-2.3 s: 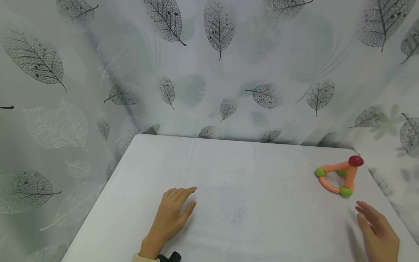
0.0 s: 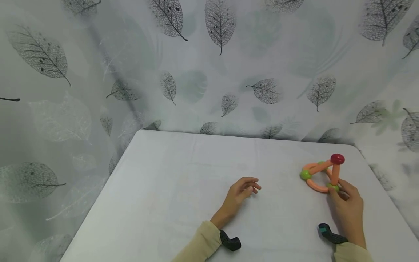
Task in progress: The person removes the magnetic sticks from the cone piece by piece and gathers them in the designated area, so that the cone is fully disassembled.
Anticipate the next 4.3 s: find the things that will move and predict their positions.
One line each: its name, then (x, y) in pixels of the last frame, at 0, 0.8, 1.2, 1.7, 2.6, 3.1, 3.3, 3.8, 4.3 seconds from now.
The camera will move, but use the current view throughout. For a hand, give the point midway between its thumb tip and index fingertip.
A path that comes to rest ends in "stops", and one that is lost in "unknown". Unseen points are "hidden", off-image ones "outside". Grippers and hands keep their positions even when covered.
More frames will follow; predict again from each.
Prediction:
red magnetic ball: (337, 159) (299, 165) (292, 168) (279, 174) (265, 175) (258, 177) stops
straight orange magnetic stick: (335, 174) (302, 177) (294, 180) (282, 185) (269, 188) (264, 190) stops
straight orange magnetic stick: (320, 167) (288, 177) (281, 180) (269, 186) (255, 187) (250, 189) stops
straight orange magnetic stick: hidden (290, 167) (283, 170) (270, 175) hidden hidden hidden hidden hidden
orange ring with green balls: (320, 178) (289, 183) (282, 186) (273, 191) (259, 194) (254, 196) stops
left hand: (258, 184) (264, 189) (265, 189) (266, 190) (261, 186) (256, 185) (255, 185) stops
right hand: (336, 183) (304, 184) (298, 189) (288, 193) (275, 196) (270, 194) (270, 190) (271, 175) (262, 178)

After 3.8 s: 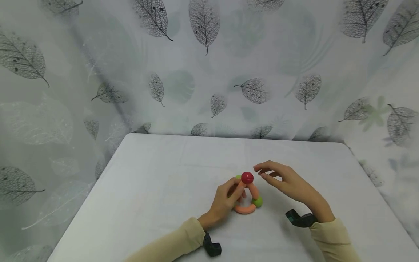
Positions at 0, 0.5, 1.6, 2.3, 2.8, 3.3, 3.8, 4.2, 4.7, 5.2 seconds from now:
straight orange magnetic stick: (253, 191) (252, 191) (247, 194) (247, 196) hidden hidden hidden hidden (247, 199) (246, 197)
orange ring with green balls: (244, 196) (243, 198) (239, 198) (238, 198) (238, 199) (238, 199) (238, 199) (238, 201) stops
right hand: (259, 174) (250, 177) (241, 181) stops

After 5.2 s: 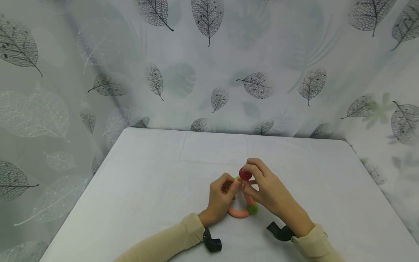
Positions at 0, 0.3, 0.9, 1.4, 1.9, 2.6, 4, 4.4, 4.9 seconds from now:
red magnetic ball: (245, 174) (245, 173) (244, 177) (246, 175) (252, 167) (260, 159) (258, 167) (259, 167) (258, 175)
left hand: (241, 184) (241, 184) (241, 183) (241, 182) (242, 183) (244, 186) (239, 183) (237, 180) (235, 176)
right hand: (245, 179) (245, 177) (244, 180) (244, 179) (252, 169) (261, 159) (261, 167) (261, 166) (265, 166)

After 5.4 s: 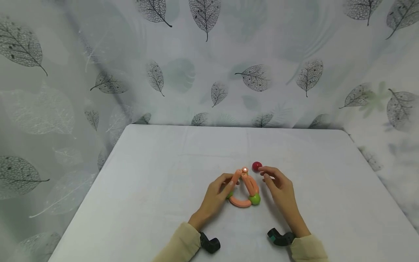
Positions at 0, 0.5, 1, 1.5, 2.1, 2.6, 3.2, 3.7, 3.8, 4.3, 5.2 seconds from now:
straight orange magnetic stick: (248, 185) (249, 185) (249, 184) (256, 186) (255, 186) (256, 185) (269, 171) stops
left hand: (238, 179) (237, 184) (237, 185) (238, 187) (238, 186) (238, 187) (236, 188) (235, 190) stops
right hand: (264, 171) (254, 181) (250, 187) (255, 191) (255, 190) (258, 189) (274, 179) (274, 177) (274, 175) (274, 175) (277, 174)

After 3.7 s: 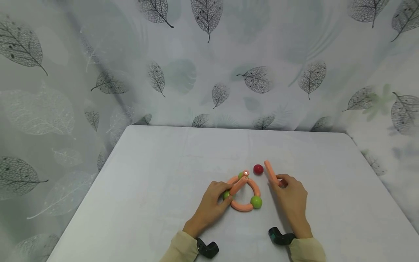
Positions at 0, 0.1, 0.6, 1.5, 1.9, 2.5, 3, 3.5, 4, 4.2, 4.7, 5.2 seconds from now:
straight orange magnetic stick: (238, 186) (239, 185) (239, 186) (238, 185) (240, 186) (244, 189) (245, 191) (245, 192) (249, 190) (256, 187) (275, 173) (285, 169)
right hand: (275, 180) (275, 178) (276, 178) (278, 177) (270, 178) (253, 187) (252, 189) (251, 192) (257, 189) (262, 182) (279, 163) (287, 159)

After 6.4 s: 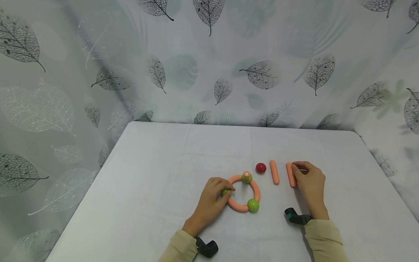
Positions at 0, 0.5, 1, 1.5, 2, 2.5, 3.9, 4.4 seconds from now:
straight orange magnetic stick: (246, 175) (246, 175) (246, 175) (245, 176) (242, 181) (239, 184) (241, 177) (243, 173)
orange ring with green balls: (242, 193) (242, 195) (242, 194) (241, 195) (242, 201) (240, 209) stops
right hand: (295, 165) (290, 161) (267, 167) (250, 178) (243, 185) (238, 189) (240, 181) (242, 175)

